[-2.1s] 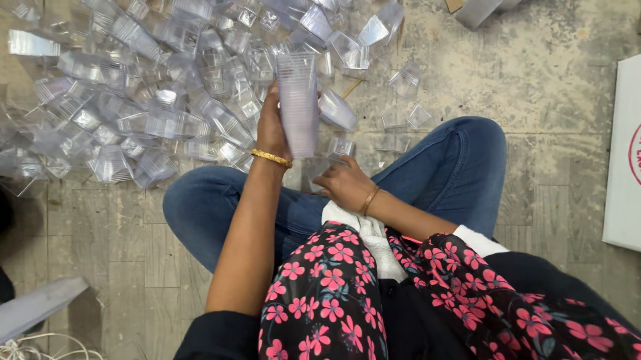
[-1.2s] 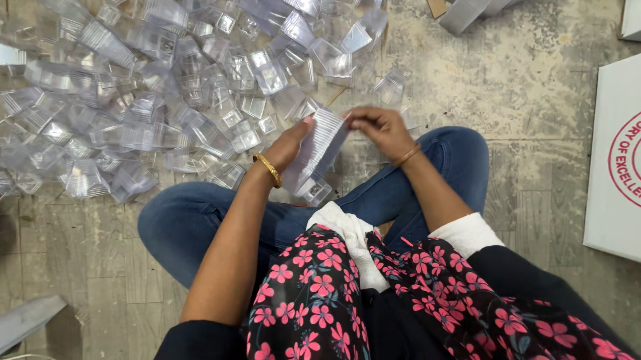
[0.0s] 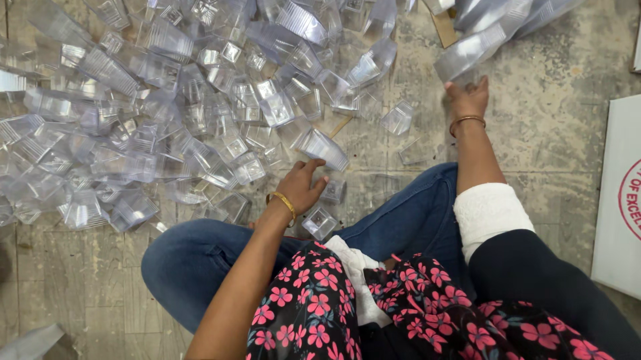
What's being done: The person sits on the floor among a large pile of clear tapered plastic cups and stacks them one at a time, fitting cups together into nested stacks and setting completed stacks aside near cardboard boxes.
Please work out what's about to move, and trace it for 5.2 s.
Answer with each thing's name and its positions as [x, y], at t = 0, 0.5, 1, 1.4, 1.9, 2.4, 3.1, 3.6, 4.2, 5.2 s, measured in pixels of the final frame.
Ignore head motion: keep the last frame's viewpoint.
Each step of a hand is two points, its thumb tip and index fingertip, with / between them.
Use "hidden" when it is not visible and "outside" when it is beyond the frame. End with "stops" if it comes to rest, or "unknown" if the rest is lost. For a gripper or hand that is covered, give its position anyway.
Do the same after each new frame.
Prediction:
short stack of clear plastic cups: [322, 149] [322, 149] [322, 149] [322, 149] [322, 149] [322, 149] [315, 145] [356, 152] [330, 164] [333, 164]
left hand: [325, 180]/[321, 162] [327, 183]/[324, 165] [318, 183]/[318, 164] [320, 184]/[318, 163] [312, 192]/[311, 170] [310, 194]/[309, 171] [294, 149]/[289, 134] [325, 155]/[316, 131] [339, 168]/[325, 130] [332, 164]/[321, 137]
right hand: [442, 77]/[485, 60] [501, 105]/[505, 96] [533, 120]/[547, 107] [533, 110]/[555, 94] [563, 103]/[601, 83] [533, 127]/[577, 108] [320, 158]/[313, 121] [360, 156]/[382, 122] [354, 167]/[348, 152] [357, 168]/[353, 153]

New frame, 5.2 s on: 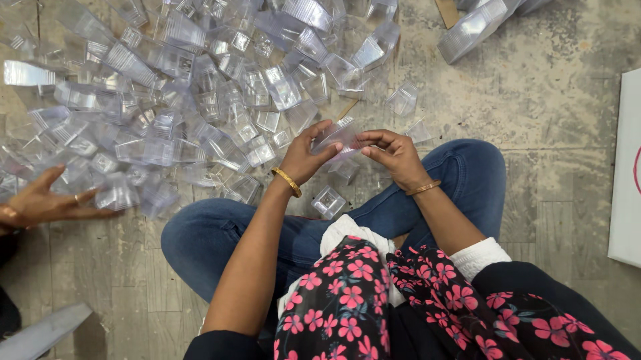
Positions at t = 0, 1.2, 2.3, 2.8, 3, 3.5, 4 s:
short stack of clear plastic cups: [340, 143] [336, 159] [336, 163] [344, 147] stops
left hand: [340, 148]/[329, 123] [345, 151]/[332, 130] [345, 141]/[339, 127] [331, 126]/[337, 118] [335, 132]/[345, 134] [348, 152]/[346, 120] [353, 166]/[345, 124]
right hand: [365, 151]/[360, 137] [360, 151]/[357, 145] [380, 132]/[374, 129] [352, 163]/[353, 132] [360, 161]/[362, 131] [366, 155]/[359, 130] [367, 157]/[365, 144]

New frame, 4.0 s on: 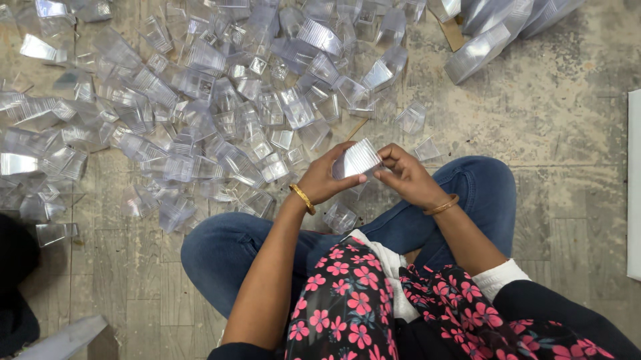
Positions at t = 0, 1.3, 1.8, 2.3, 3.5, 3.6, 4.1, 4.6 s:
short stack of clear plastic cups: [357, 160] [355, 151] [342, 159] [335, 161] [351, 169] [344, 164] [348, 165] [335, 162]
left hand: [364, 181]/[355, 142] [358, 170]/[341, 137] [358, 171]/[341, 137] [353, 167]/[335, 136] [371, 171]/[356, 135] [365, 167]/[348, 132] [370, 175]/[344, 126] [349, 153]/[336, 122]
right hand: [377, 174]/[375, 161] [376, 160]/[375, 146] [365, 163]/[360, 149] [380, 160]/[380, 150] [357, 157]/[355, 152] [361, 142]/[358, 136] [373, 142]/[372, 137] [373, 148]/[375, 134]

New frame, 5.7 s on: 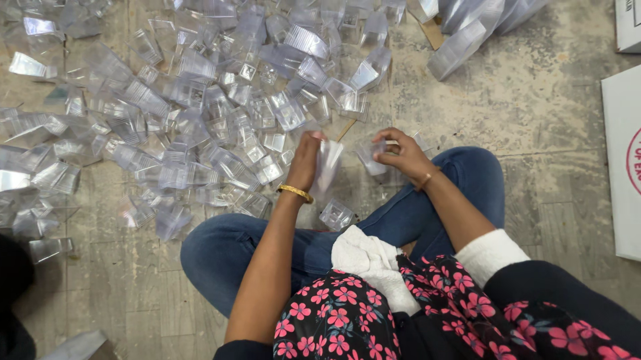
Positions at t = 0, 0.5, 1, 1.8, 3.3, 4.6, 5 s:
short stack of clear plastic cups: [325, 168] [338, 182] [340, 176] [342, 169] [337, 188] [330, 173] [330, 163]
left hand: [317, 136]/[322, 140] [339, 160]/[340, 162] [340, 166]/[336, 163] [343, 169]/[333, 158] [337, 162]/[334, 155] [322, 143]/[327, 133] [306, 136]/[306, 119]
right hand: [375, 156]/[374, 142] [371, 171]/[367, 135] [365, 170]/[357, 138] [367, 170]/[364, 126] [368, 140]/[364, 137] [347, 136]/[343, 136] [342, 195]/[329, 176]

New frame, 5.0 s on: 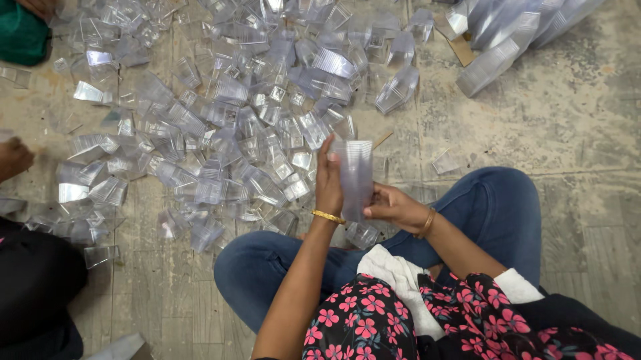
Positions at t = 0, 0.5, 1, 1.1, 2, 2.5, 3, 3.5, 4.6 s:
short stack of clear plastic cups: [356, 180] [344, 165] [357, 186] [359, 185] hidden hidden hidden hidden hidden
thin wooden stick: [382, 140] [382, 140] [382, 140] [382, 140] [382, 140] [382, 140] [368, 153] hidden hidden
small stack of clear tapered cups: [397, 89] [397, 89] [397, 89] [397, 89] [397, 89] [398, 104] [388, 83] [388, 83] hidden
bluish stack of clear cups: [324, 86] [324, 86] [324, 86] [324, 86] [324, 86] [324, 86] [328, 102] [332, 116] [338, 112]
left hand: [333, 154]/[333, 136] [317, 151]/[316, 130] [327, 154]/[359, 144] [327, 153]/[359, 142] [349, 176]/[361, 171] [357, 181]/[378, 186] [335, 170]/[349, 167] [344, 164]/[359, 160] [370, 166]/[352, 135]
right hand: [368, 211]/[355, 191] [361, 214]/[369, 167] [364, 235]/[372, 155] [364, 233]/[370, 160] [447, 67]/[457, 57] [377, 75]/[391, 47] [325, 106]/[304, 90] [337, 110]/[326, 102] [377, 138]/[371, 131]

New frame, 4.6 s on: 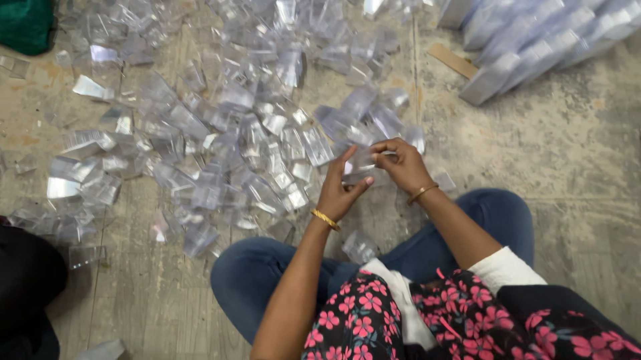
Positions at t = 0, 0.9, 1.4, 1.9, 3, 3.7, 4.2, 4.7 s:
clear square-based plastic cup: [360, 248] [360, 248] [360, 248] [358, 247] [353, 238] [353, 235] [353, 237] [349, 239]
clear tapered plastic cup: [358, 166] [341, 171] [336, 174] [347, 179] [340, 176] stops
left hand: [369, 181]/[353, 149] [350, 182]/[335, 155] [321, 179]/[324, 151] [332, 190]/[339, 154] [326, 168]/[332, 156] [328, 167]/[333, 155] [333, 167]/[334, 155] [335, 168]/[336, 157]
right hand: [376, 154]/[371, 147] [396, 199]/[396, 169] [383, 229]/[378, 200] [356, 259]/[359, 227] [357, 240]/[370, 215] [359, 239]/[372, 216] [356, 250]/[360, 223] [363, 225]/[366, 220]

